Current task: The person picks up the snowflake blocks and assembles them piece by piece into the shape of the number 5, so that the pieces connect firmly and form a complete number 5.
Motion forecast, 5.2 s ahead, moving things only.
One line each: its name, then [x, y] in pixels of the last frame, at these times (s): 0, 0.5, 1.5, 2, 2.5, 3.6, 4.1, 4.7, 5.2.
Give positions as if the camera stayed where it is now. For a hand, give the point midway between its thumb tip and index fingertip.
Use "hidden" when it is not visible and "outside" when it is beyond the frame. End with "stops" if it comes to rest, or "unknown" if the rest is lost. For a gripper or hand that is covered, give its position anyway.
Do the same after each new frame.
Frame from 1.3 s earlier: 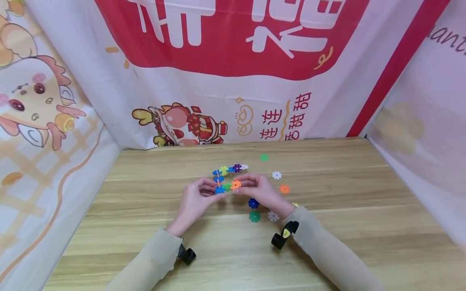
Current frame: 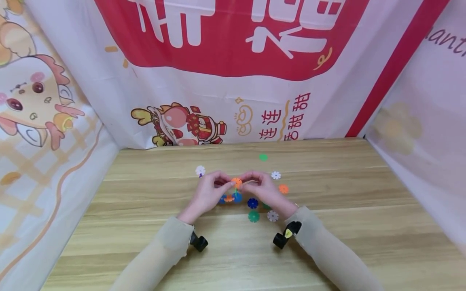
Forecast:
multicolored snowflake block chain: [230, 197] [226, 199] [225, 203] [225, 204] [224, 203] [224, 206] stops
white snowflake block: [276, 175] [276, 176] [275, 174] [271, 174] [259, 177] [245, 185] stops
right hand: [236, 182] [270, 169] [270, 175] [267, 174] [256, 176] [243, 184] [241, 185] [246, 181] [263, 203]

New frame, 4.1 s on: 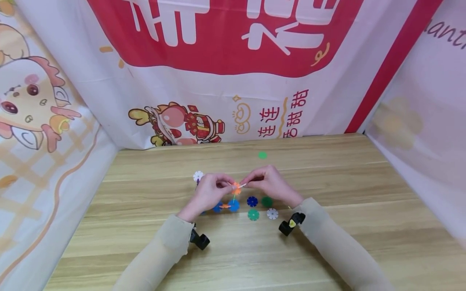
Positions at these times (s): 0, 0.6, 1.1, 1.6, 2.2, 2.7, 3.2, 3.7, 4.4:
green snowflake block: [267, 201] [267, 201] [267, 201] [267, 201] [264, 192] [258, 182] [252, 178] stops
right hand: [240, 183] [245, 180] [262, 202] [262, 202] [259, 193] [253, 182] [248, 177] stops

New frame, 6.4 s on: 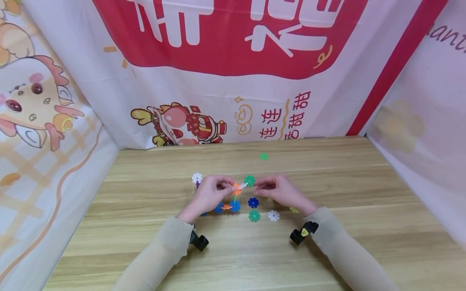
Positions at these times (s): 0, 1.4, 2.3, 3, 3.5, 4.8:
dark blue snowflake block: [253, 202] [253, 201] [261, 182] [258, 176] [258, 178] [254, 177]
right hand: [251, 189] [248, 202] [258, 183] [256, 177] [257, 179] [252, 178]

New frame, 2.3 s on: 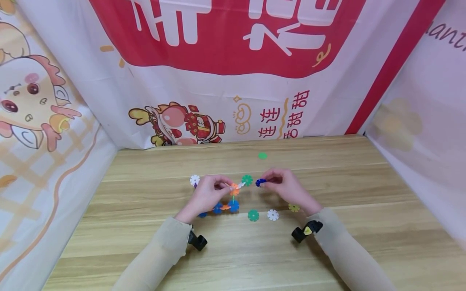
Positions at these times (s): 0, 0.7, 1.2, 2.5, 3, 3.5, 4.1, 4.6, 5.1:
multicolored snowflake block chain: [221, 207] [222, 209] [222, 209] [222, 216] stops
dark blue snowflake block: [260, 182] [257, 176] [257, 178] [253, 177] [252, 179] [252, 179] [250, 179] [251, 179] [255, 179]
left hand: [230, 188] [230, 188] [231, 187] [237, 184] [237, 181] [238, 180] [238, 180] [240, 179] [242, 179]

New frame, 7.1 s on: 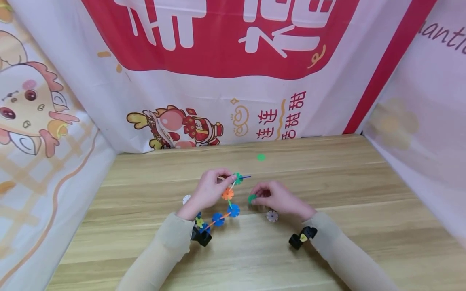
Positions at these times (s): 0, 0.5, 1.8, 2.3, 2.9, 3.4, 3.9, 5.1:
multicolored snowflake block chain: [219, 219] [220, 219] [222, 219] [223, 219] [224, 219] [225, 219] [225, 219] [225, 210]
green snowflake block: [252, 198] [259, 179] [258, 176] [257, 176] [256, 176] [256, 176] [255, 176] [256, 169]
right hand: [247, 200] [255, 179] [256, 174] [255, 174] [253, 175] [253, 175] [252, 176] [254, 167]

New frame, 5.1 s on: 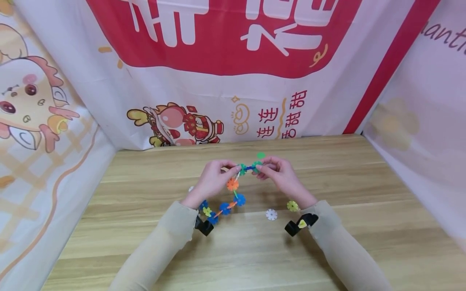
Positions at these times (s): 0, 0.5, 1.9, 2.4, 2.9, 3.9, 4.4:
multicolored snowflake block chain: [225, 208] [221, 201] [239, 216] [236, 223] [237, 223] [237, 228] [237, 224]
white snowflake block: [237, 175] [238, 173] [231, 184] [228, 188] stops
green snowflake block: [242, 169] [244, 167] [233, 177] [230, 181] stops
dark blue snowflake block: [249, 167] [252, 167] [236, 170] stops
green snowflake block: [256, 167] [259, 167] [241, 163] [239, 167] [242, 168] [241, 172] [239, 167]
orange snowflake block: hidden [280, 187] [280, 187] [279, 188] [256, 170] [248, 171] [247, 167]
right hand: [254, 166] [256, 166] [269, 178] [273, 189] [254, 171] [246, 173] [278, 189]

